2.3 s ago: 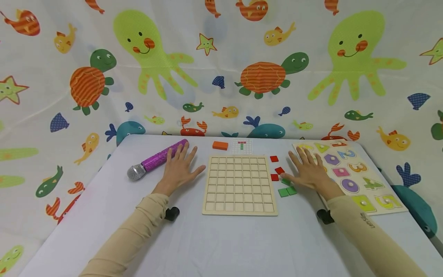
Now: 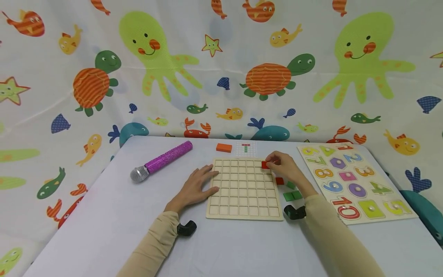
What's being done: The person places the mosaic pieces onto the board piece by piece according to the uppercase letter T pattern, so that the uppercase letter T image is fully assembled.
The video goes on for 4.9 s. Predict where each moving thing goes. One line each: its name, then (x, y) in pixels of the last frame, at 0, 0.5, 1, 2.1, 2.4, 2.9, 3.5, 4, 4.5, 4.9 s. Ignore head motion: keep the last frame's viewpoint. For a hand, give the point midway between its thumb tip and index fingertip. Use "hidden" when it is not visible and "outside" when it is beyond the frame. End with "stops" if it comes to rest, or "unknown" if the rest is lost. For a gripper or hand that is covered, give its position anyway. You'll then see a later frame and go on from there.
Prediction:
red square tile: (266, 165) (255, 164) (244, 166) (234, 169) stops
red square tile: (279, 162) (279, 162) (279, 162) (279, 162) (279, 162) (279, 161) (279, 161) (279, 161) (276, 159) (268, 159)
right hand: (264, 163) (254, 162) (242, 164) (232, 168) (236, 166) (257, 160) (274, 161) (276, 162) (274, 158) (266, 158)

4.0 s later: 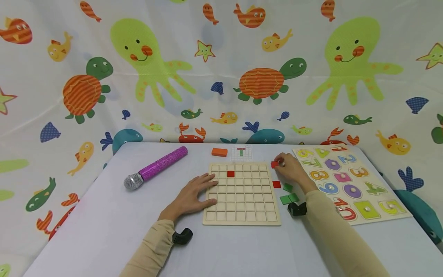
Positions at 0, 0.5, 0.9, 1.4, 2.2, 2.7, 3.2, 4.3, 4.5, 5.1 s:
red square tile: (275, 164) (272, 162) (263, 162) (252, 166) (241, 172) stops
right hand: (272, 165) (270, 161) (261, 162) (250, 164) (239, 170) (237, 171) (238, 170) (267, 176) (271, 180) (274, 185)

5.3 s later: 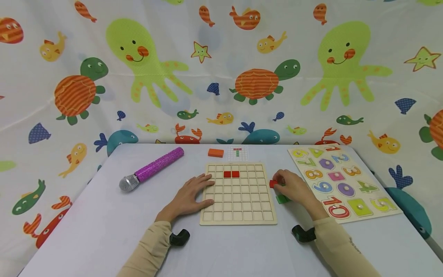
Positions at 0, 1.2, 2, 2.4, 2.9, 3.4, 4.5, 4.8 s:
red square tile: (273, 183) (257, 173) (248, 172) (244, 173) stops
right hand: (270, 184) (254, 171) (246, 171) (242, 172) (242, 171) (256, 175) (281, 191) (279, 187)

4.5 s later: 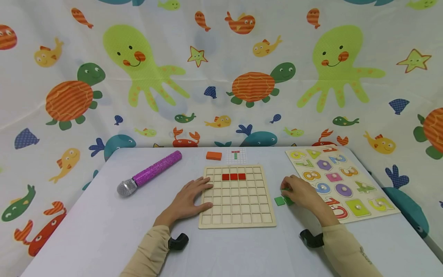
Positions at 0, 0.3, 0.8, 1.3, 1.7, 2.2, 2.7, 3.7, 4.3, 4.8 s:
green square tile: (284, 190) (283, 189) (274, 184) (264, 181) (256, 180) (246, 179) (240, 181) (237, 182) stops
right hand: (279, 192) (277, 189) (270, 182) (262, 179) (254, 177) (245, 177) (238, 179) (237, 179) (255, 180) (270, 186)

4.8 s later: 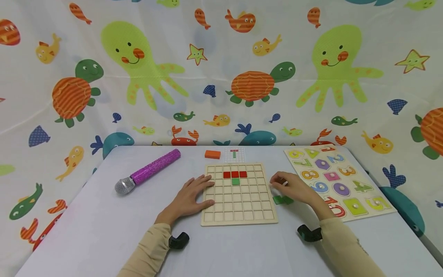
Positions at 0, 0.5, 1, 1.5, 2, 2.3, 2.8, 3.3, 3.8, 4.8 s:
green square tile: (287, 199) (287, 199) (290, 200) (289, 200) (283, 198) (280, 197) (275, 195) (265, 191) (255, 187) (240, 187)
right hand: (268, 185) (279, 199) (284, 203) (284, 203) (278, 198) (276, 196) (269, 194) (259, 189) (251, 186) (237, 186)

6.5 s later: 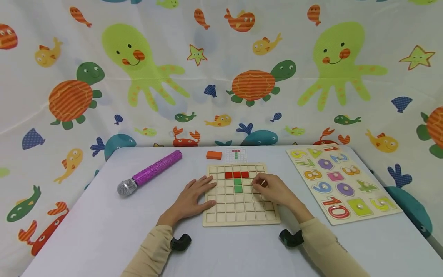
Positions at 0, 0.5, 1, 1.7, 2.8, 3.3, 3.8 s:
green square tile: (279, 202) (279, 202) (281, 201) (282, 201) (274, 194) (265, 192) (257, 192)
right hand: (249, 187) (264, 190) (274, 196) (277, 202) (270, 193) (263, 191) (256, 191)

